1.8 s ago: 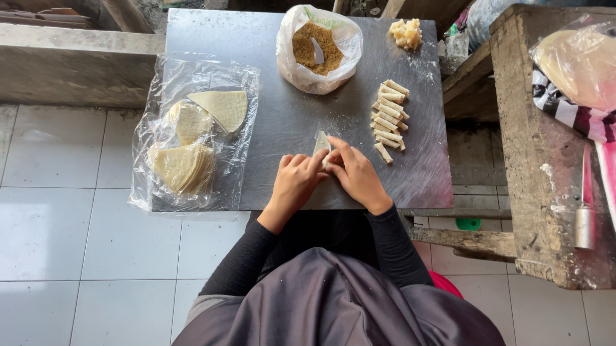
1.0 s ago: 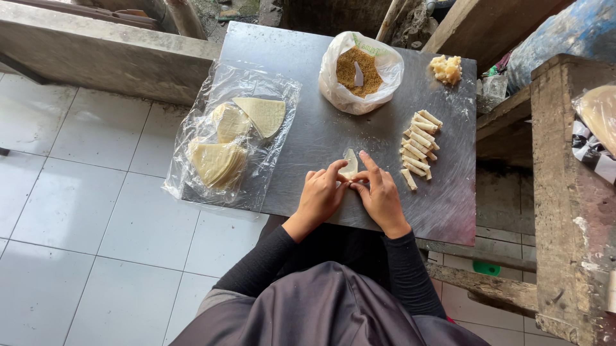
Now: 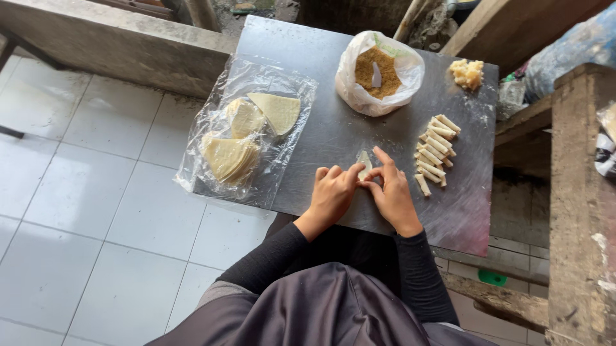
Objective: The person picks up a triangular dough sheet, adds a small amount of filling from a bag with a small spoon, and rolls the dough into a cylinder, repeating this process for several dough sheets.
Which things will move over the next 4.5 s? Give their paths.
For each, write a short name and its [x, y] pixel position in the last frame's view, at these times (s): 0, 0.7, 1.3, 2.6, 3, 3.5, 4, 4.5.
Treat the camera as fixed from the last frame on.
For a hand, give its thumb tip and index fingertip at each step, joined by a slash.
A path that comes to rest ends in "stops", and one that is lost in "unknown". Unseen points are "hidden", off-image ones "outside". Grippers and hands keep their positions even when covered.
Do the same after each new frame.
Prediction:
triangular dough sheet: [364, 166] [361, 170] [362, 171] [361, 167] [360, 168] [359, 167] [362, 165] [366, 148]
left hand: [359, 179]/[361, 165] [356, 189]/[364, 167] [356, 183]/[358, 166] [358, 175]/[358, 165] [355, 171]/[351, 157] [359, 179]/[356, 168] [357, 166]/[351, 146] [359, 121]/[347, 93]
right hand: [365, 182]/[376, 149] [363, 184]/[374, 156] [361, 187]/[373, 158] [363, 175]/[374, 148] [362, 174]/[373, 151] [363, 175]/[369, 155] [364, 167]/[377, 145] [372, 125]/[397, 105]

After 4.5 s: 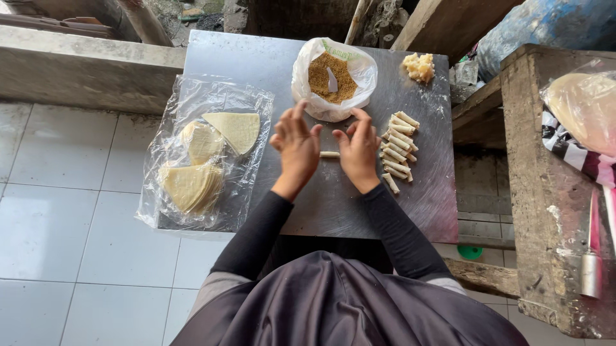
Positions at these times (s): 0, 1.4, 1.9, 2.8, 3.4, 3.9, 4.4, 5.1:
triangular dough sheet: hidden [234, 127] [272, 134] [337, 186] [338, 189] [332, 186] [336, 192] [336, 192]
left hand: [318, 129]/[302, 103] [236, 147]/[235, 132] [265, 136]/[261, 115] [324, 223]/[344, 206] [331, 223]/[342, 209] stops
right hand: [332, 131]/[353, 109] [341, 149]/[339, 131] [347, 152]/[345, 131] [369, 181]/[345, 158] [364, 194]/[342, 167] [357, 192]/[339, 165] [355, 177]/[342, 155] [357, 174]/[346, 154]

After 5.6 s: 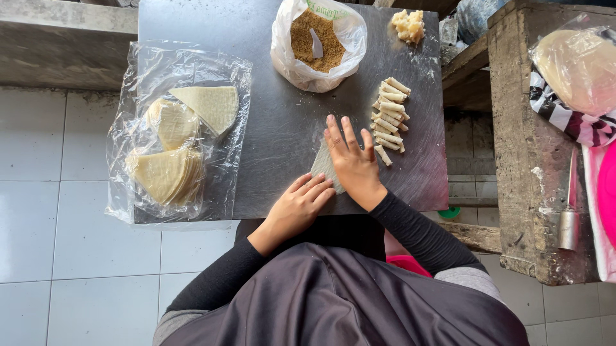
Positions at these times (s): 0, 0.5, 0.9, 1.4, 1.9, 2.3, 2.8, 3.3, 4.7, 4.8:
small plastic spoon: [317, 44] [317, 44] [317, 44] [320, 43] [296, 112] [294, 119] [295, 31] [313, 37] [330, 177] [329, 179]
left hand: [320, 203]/[331, 190] [319, 204]/[331, 190] [320, 203]/[330, 189] [316, 190]/[320, 175] [294, 110]/[276, 88] [291, 119]/[274, 98] [317, 189]/[300, 153] [317, 189]/[314, 161] [311, 187]/[299, 162] [312, 186]/[300, 162]
right hand: [337, 149]/[328, 130] [359, 119]/[346, 105] [312, 45]/[319, 20] [330, 38]/[326, 23] [304, 122]/[303, 88] [307, 127]/[299, 102] [308, 26]/[306, 18] [320, 39]/[330, 24] [341, 176]/[343, 165] [339, 177]/[337, 168]

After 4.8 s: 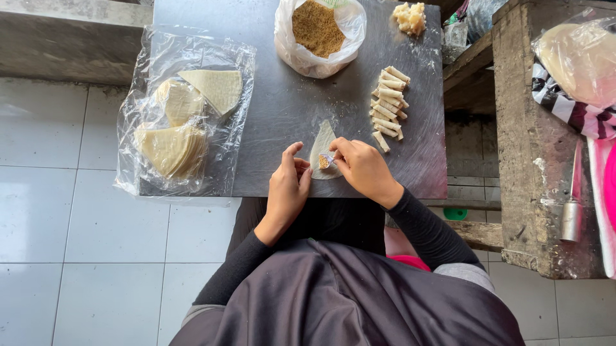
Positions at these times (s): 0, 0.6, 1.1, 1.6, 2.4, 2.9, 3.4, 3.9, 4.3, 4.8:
triangular dough sheet: [324, 153] [324, 153] [324, 153] [324, 153] [324, 153] [329, 148] [328, 144] stops
small plastic spoon: [326, 161] [329, 163] [342, 167] [317, 24] [330, 46] stops
left hand: [310, 168]/[299, 143] [312, 168]/[303, 143] [314, 166]/[307, 142] [321, 166]/[316, 141] [323, 164]/[321, 136] [324, 164]/[326, 143] [327, 179]/[328, 146] [323, 164]/[324, 142] [326, 162]/[328, 143] [326, 153]/[325, 127]
right hand: [336, 158]/[334, 149] [340, 157]/[335, 150] [348, 154]/[345, 149] [331, 23]/[329, 9] [353, 116]/[359, 99] [342, 161]/[347, 143] [334, 166]/[337, 144] [329, 172]/[335, 138] [333, 159]/[335, 131] [332, 154]/[331, 116]

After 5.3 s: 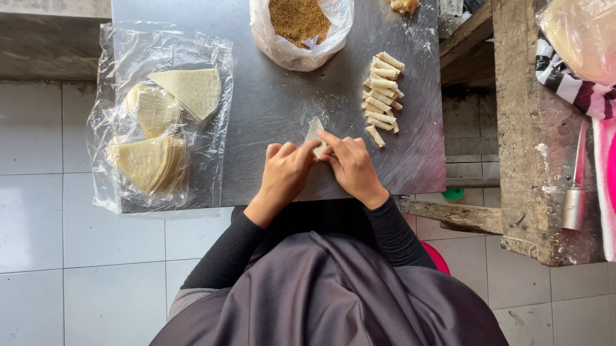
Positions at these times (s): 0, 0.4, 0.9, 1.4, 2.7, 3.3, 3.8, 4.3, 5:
triangular dough sheet: [316, 140] [316, 139] [314, 138] [314, 138] [316, 139] [315, 146] [316, 137] [305, 136] [303, 141]
left hand: [318, 159]/[318, 142] [312, 152]/[313, 136] [310, 150]/[294, 128] [311, 150]/[299, 134] [309, 146]/[301, 129] [312, 152]/[305, 135] [286, 108]/[263, 77] [311, 142]/[285, 109] [311, 151]/[261, 108]
right hand: [322, 155]/[319, 130] [324, 154]/[319, 130] [320, 149]/[338, 112] [320, 149]/[334, 118] [318, 147]/[327, 116] [319, 152]/[330, 122] [329, 108]/[359, 74] [315, 143]/[325, 111] [340, 162]/[311, 139]

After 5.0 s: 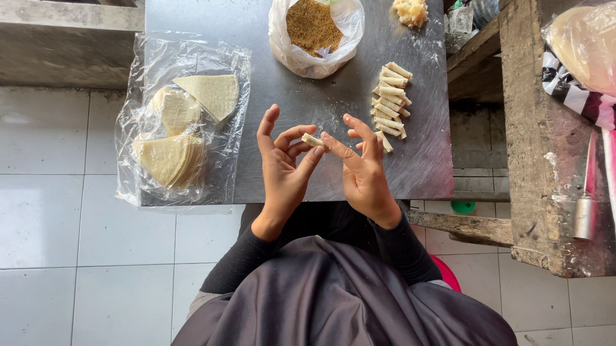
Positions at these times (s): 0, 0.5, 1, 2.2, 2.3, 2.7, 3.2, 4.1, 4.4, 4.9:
triangular dough sheet: hidden hidden hidden [210, 85] [214, 86] [300, 156] [299, 161] [339, 110] [331, 136] [326, 144]
thin stack of triangular dough sheets: hidden hidden hidden [209, 87] [213, 89] [299, 158] [297, 163] [247, 141] [240, 149] [240, 149]
left hand: [322, 151]/[277, 109] [325, 155]/[277, 111] [322, 156]/[275, 115] [213, 108]/[204, 85] [212, 101]/[198, 79] [290, 178]/[300, 165] [283, 186]/[261, 165] [238, 152]/[212, 132] [230, 166]/[204, 146] [294, 170]/[289, 149]
right hand: [350, 163]/[323, 139] [355, 164]/[354, 127] [359, 160]/[343, 140] [402, 150]/[424, 127] [402, 152]/[424, 129] [348, 165]/[361, 139] [296, 187]/[292, 163] [345, 125]/[351, 110] [324, 162]/[314, 152] [313, 182]/[312, 159]

